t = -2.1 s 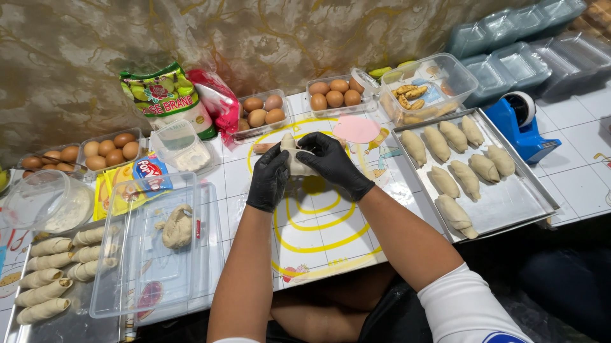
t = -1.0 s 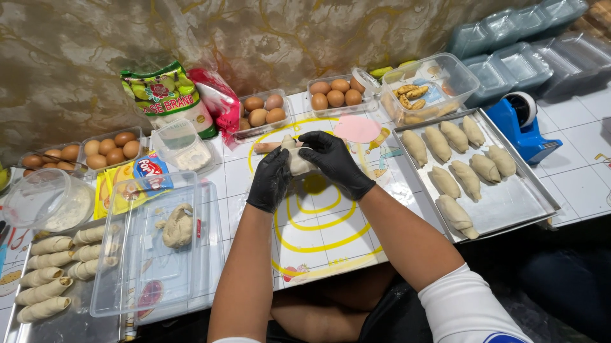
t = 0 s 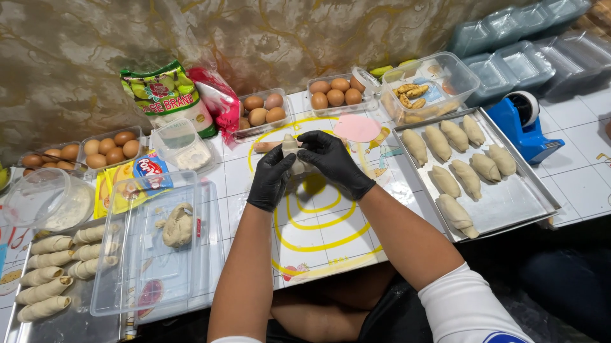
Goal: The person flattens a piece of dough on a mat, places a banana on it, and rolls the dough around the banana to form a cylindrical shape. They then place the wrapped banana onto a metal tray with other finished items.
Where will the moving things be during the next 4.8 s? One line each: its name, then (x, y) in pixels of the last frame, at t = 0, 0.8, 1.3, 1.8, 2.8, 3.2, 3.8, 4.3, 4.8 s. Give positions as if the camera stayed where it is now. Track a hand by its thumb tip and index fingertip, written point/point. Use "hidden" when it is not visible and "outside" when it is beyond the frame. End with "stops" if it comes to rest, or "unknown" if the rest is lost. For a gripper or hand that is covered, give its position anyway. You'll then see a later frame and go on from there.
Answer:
dough-wrapped banana roll: (293, 155) (292, 154) (289, 154) (287, 152) (288, 152) (289, 152) (276, 157) (273, 162) (272, 163)
left hand: (296, 152)/(295, 139) (288, 151)/(288, 142) (292, 149)/(292, 138) (287, 148)/(287, 140) (292, 148)/(291, 140) (287, 152)/(287, 146) (298, 156)/(290, 146) (291, 157)/(286, 158) (236, 147)/(284, 152)
right hand: (295, 153)/(296, 136) (298, 151)/(299, 138) (297, 153)/(296, 138) (296, 154)/(295, 141) (296, 154)/(296, 141) (296, 153)/(298, 140) (296, 156)/(296, 138) (307, 144)/(303, 132) (307, 143)/(304, 132)

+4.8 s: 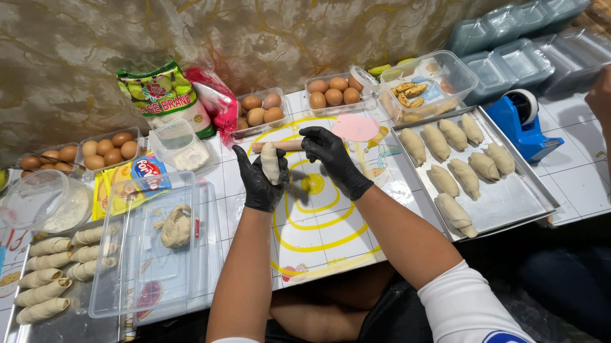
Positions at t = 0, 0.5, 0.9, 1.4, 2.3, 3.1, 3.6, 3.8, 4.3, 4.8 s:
dough-wrapped banana roll: (270, 163) (267, 166) (272, 170) (274, 175) (282, 155) (286, 148) (288, 152) (286, 153) (302, 164) (296, 174)
left hand: (234, 147)/(282, 152) (236, 147)/(281, 155) (242, 145)/(285, 160) (240, 150)/(291, 156) (244, 142)/(276, 133) (293, 150)/(285, 132) (300, 156)/(283, 138) (303, 155)/(291, 136) (316, 168)/(306, 141) (319, 172)/(314, 153)
right hand: (305, 143)/(302, 132) (304, 143)/(301, 131) (304, 142)/(301, 131) (305, 143)/(301, 131) (285, 164)/(288, 144) (301, 144)/(290, 144) (282, 171)/(280, 144) (284, 170)/(278, 151) (298, 178)/(295, 163) (297, 187)/(288, 175)

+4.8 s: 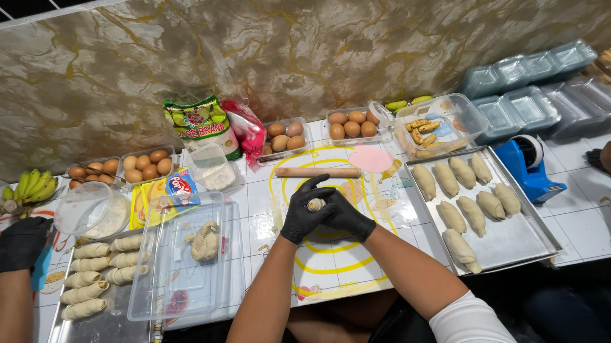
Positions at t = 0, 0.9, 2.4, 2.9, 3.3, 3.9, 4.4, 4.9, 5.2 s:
dough-wrapped banana roll: (316, 205) (314, 207) (499, 245) (483, 245) stops
wooden rolling pin: (318, 172) (318, 172) (318, 172) (318, 172) (318, 172) (318, 172) (329, 174) (341, 171) (340, 171)
left hand: (337, 204)/(333, 187) (337, 205)/(328, 205) (306, 193)/(308, 179) (307, 193)/(307, 181) (307, 190)/(306, 180) (309, 196)/(302, 182) (377, 240)/(350, 199) (369, 239)/(340, 201) (354, 234)/(324, 201)
right hand: (315, 214)/(308, 203) (307, 213)/(305, 205) (488, 252)/(499, 230) (479, 251)/(493, 235) (475, 251)/(493, 237) (375, 208)/(373, 191) (359, 179)/(351, 168) (370, 178)/(364, 167) (368, 181)/(363, 168)

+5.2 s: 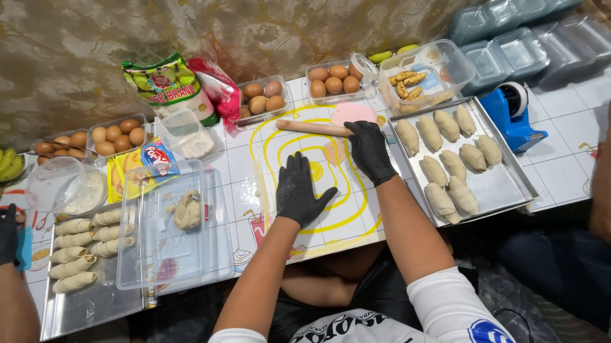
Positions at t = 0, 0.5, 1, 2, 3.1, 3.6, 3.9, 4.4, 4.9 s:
large lump of dough: (187, 211) (187, 211) (187, 211) (189, 212) (171, 212) (155, 216) (157, 211) (172, 218) (172, 229)
left hand: (336, 191)/(304, 160) (343, 195)/(307, 160) (199, 191)/(186, 169) (204, 210)/(194, 204) (175, 194)/(175, 196) (167, 197)/(156, 185) (177, 194)/(175, 215) (168, 192)/(173, 187) (164, 189)/(173, 211)

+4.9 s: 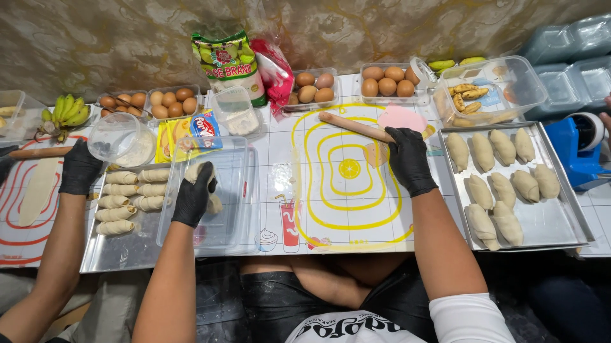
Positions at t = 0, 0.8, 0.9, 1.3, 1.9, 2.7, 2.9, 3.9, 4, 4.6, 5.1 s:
large lump of dough: (213, 200) (220, 198) (220, 198) (217, 208) (218, 209) (222, 200) (219, 204) (225, 192) stops
small piece of dough: (196, 172) (199, 169) (194, 167) (189, 165) (180, 164) (186, 153) (179, 154) (207, 172) (217, 176) (274, 183) (285, 194)
left hand: (212, 161)/(215, 183) (206, 161)/(214, 160) (208, 162)/(211, 156) (205, 160)/(210, 164) (190, 150)/(199, 164) (197, 156)/(199, 153) (190, 149)/(196, 154) (204, 154)/(209, 152) (214, 151)/(220, 149) (270, 162)/(275, 154) (260, 159)/(274, 185)

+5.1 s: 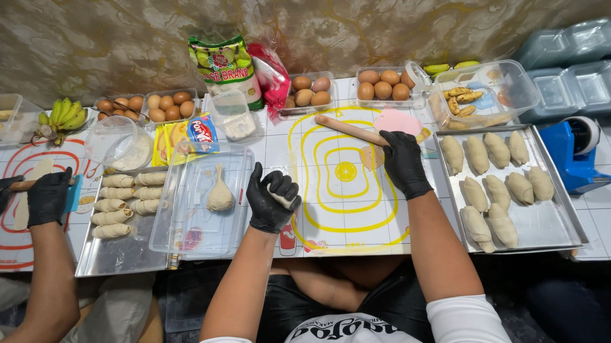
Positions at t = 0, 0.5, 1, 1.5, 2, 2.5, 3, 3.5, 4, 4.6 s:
wooden rolling pin: (357, 131) (358, 132) (370, 126) stops
small piece of dough: (282, 199) (294, 195) (294, 206) (319, 195) (342, 184) (343, 190) (343, 190) (343, 190) hidden hidden
left hand: (256, 164)/(270, 190) (297, 173)/(298, 175) (279, 165)/(283, 190) (300, 159)/(314, 177) (348, 169)/(347, 168) (340, 173)/(330, 157) (382, 175)/(357, 141) (356, 143)/(345, 126) (378, 179)/(357, 141) (384, 220)/(360, 181)
right hand: (385, 146)/(380, 133) (385, 146)/(380, 133) (400, 140)/(395, 126) (397, 137)/(397, 120) (395, 138)/(395, 121) (394, 140)/(394, 122) (392, 139)/(393, 122) (390, 138)/(392, 121) (388, 136)/(389, 120) (386, 136)/(388, 119)

